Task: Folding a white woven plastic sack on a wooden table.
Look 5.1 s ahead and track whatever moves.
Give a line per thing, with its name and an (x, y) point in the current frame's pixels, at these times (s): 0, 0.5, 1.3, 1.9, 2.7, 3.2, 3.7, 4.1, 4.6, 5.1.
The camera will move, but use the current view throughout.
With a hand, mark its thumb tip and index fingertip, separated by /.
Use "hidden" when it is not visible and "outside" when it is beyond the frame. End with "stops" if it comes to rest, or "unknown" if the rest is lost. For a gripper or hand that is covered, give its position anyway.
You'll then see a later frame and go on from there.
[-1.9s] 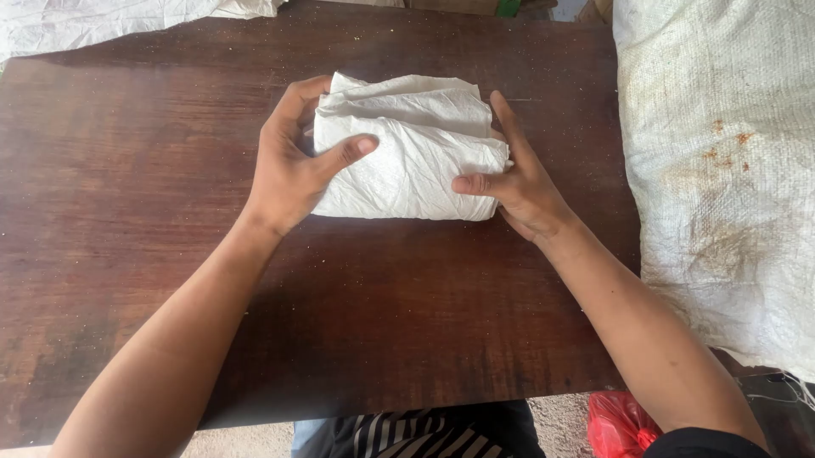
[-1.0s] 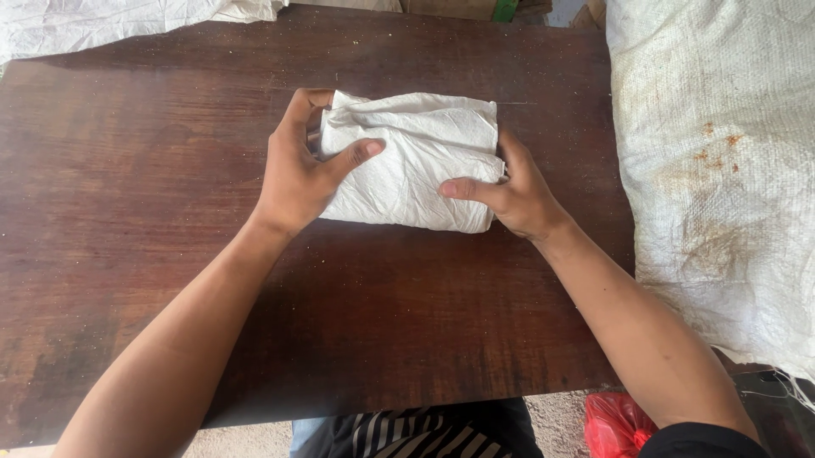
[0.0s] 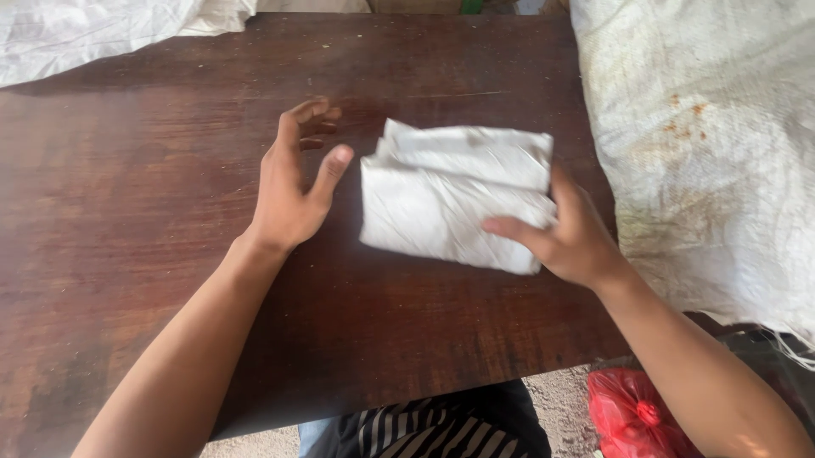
small folded white sack: (458, 197) (693, 366) outside outside (784, 355) hidden hidden hidden hidden hidden
large stained woven sack: (707, 153) (707, 153) (707, 153) outside outside (805, 187) (808, 179) (811, 178) outside outside
left hand: (350, 149)/(321, 103) (464, 210)/(472, 194) (725, 325)/(712, 267) (728, 306)/(708, 290) (763, 308)/(759, 277) (754, 320)/(760, 313) (782, 310)/(808, 297) (789, 317)/outside (782, 302)/(780, 299) (699, 310)/(691, 295)
right hand: (487, 228)/(499, 156) (753, 436)/(794, 369) outside outside outside (764, 303)/(760, 277) (730, 239)/(740, 225) (795, 225)/outside outside outside

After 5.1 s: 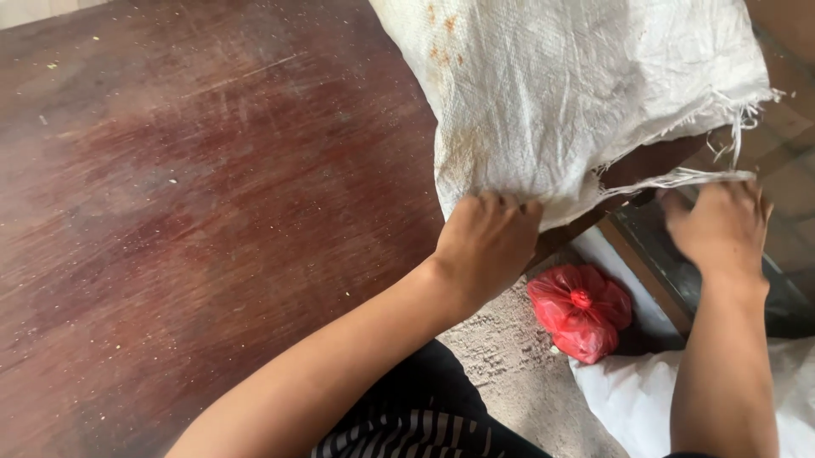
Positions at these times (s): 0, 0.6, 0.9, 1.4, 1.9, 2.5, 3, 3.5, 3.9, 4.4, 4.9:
large stained woven sack: (567, 76) (252, 162) stops
left hand: (520, 233)/(513, 221) (390, 254)/(374, 199) (192, 282)/(157, 231) (167, 267)/(133, 218) (179, 255)/(117, 205) (163, 262)/(115, 208) (164, 261)/(125, 207) (169, 269)/(160, 245) (20, 253)/outside (80, 267)/(16, 234) (96, 283)/(108, 276)
right hand: (662, 198)/(700, 181) (514, 214)/(552, 201) (402, 282)/(380, 216) (190, 415)/(91, 359) outside outside outside outside (238, 156)/(248, 146) (248, 224)/(252, 177) (308, 178)/(322, 119)

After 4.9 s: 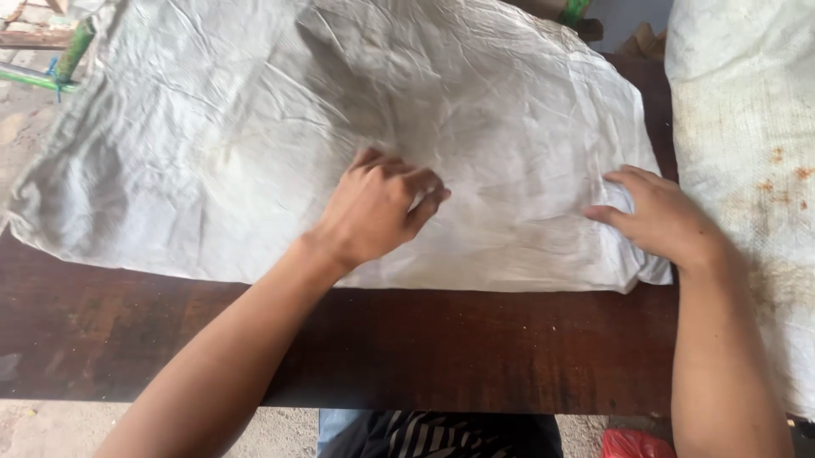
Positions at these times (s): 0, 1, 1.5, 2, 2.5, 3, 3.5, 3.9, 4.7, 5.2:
white sack with gear logo: (350, 146) (374, 182) (376, 178) (376, 178) (376, 178) (377, 189) (378, 183) (367, 188) (497, 188) (540, 184)
left hand: (441, 201)/(431, 199) (425, 177)/(408, 163) (421, 190)/(405, 145) (359, 144)/(326, 107) (262, 107)/(212, 78) (135, 118)/(75, 128) (102, 156)/(59, 174) (112, 112)/(104, 85) (673, 55)/(674, 19) (522, 63)/(515, 45)
right hand: (580, 211)/(607, 171) (496, 258)/(505, 220) (502, 253)/(505, 203) (504, 252)/(506, 203) (503, 251)/(506, 203) (499, 251)/(501, 202) (496, 251)/(500, 202) (493, 248)/(495, 204) (687, 141)/(604, 138) (688, 166)/(700, 126)

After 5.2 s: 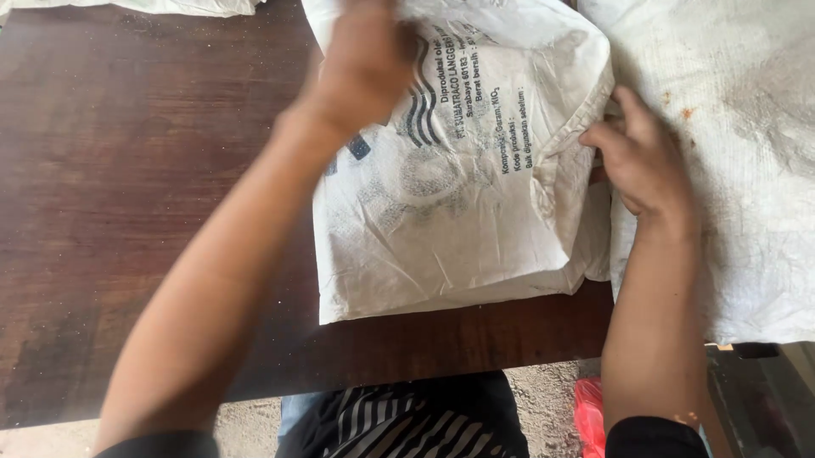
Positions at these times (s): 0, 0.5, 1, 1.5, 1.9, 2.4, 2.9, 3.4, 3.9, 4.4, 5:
white sack with gear logo: (458, 159) (448, 163) (397, 161) (394, 124) (385, 115) (400, 136) (382, 133) (380, 120) (385, 159) (374, 161) (387, 158)
left hand: (419, 39)/(411, 22) (357, 95)/(316, 81) (269, 187)/(263, 163) (187, 120)/(159, 94) (149, 104)/(129, 77) (193, 156)/(179, 120) (137, 129)/(124, 98) (141, 163)/(174, 150) (59, 149)/(72, 110) (311, 236)/(313, 163) (188, 130)/(169, 131)
right hand: (589, 127)/(600, 87) (519, 219)/(521, 163) (470, 237)/(463, 165) (490, 225)/(496, 161) (495, 233)/(500, 216) (524, 261)/(538, 237) (542, 251)/(537, 228) (564, 216)/(553, 207) (530, 246)/(504, 222) (441, 297)/(408, 222) (488, 271)/(472, 198)

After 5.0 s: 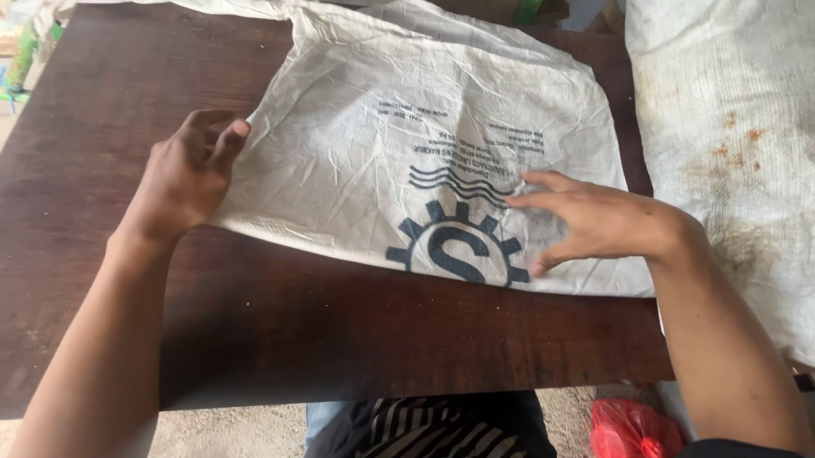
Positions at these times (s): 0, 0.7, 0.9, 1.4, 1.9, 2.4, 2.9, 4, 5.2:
white sack with gear logo: (433, 159) (422, 159) (417, 151) (423, 152) (414, 158) (412, 166) (413, 166) (423, 125) (409, 131)
left hand: (248, 127)/(225, 127) (263, 156)/(236, 93) (260, 159)/(237, 94) (258, 156)/(231, 98) (243, 138)/(237, 134) (238, 137)/(216, 116) (236, 145)/(217, 139) (217, 102)/(197, 108) (235, 139)/(214, 133)
right hand: (530, 275)/(512, 201) (477, 208)/(493, 175) (433, 268)/(416, 206) (435, 289)/(425, 198) (439, 280)/(419, 207) (452, 246)/(446, 183) (583, 167)/(608, 154) (644, 108)/(652, 103) (572, 142)/(596, 109)

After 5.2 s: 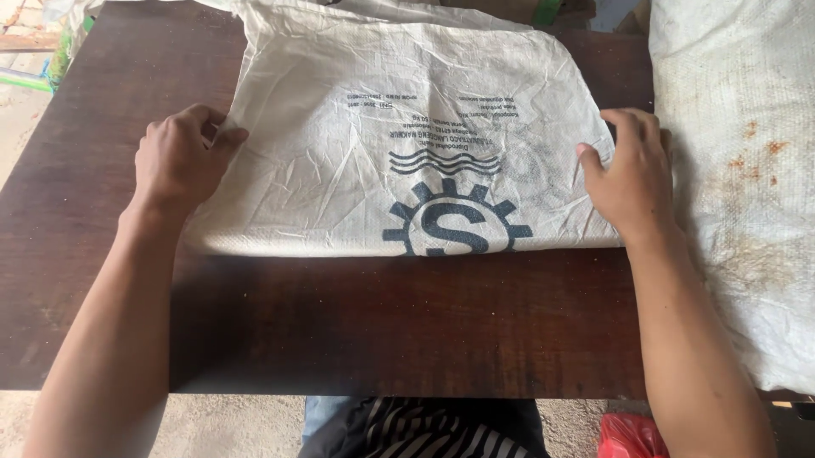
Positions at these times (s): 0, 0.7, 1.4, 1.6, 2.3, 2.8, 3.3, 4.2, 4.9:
left hand: (243, 135)/(224, 129) (220, 108)/(192, 93) (335, 180)/(305, 122) (336, 185)/(305, 128) (392, 241)/(409, 188) (395, 242)/(408, 189) (398, 253)/(409, 186) (381, 219)/(386, 178) (226, 132)/(183, 110)
right hand: (585, 151)/(612, 117) (483, 221)/(490, 184) (481, 209)/(486, 159) (480, 208)/(485, 158) (479, 208)/(486, 158) (437, 254)/(432, 242) (438, 254)/(438, 242) (526, 168)/(505, 164) (475, 206)/(475, 196)

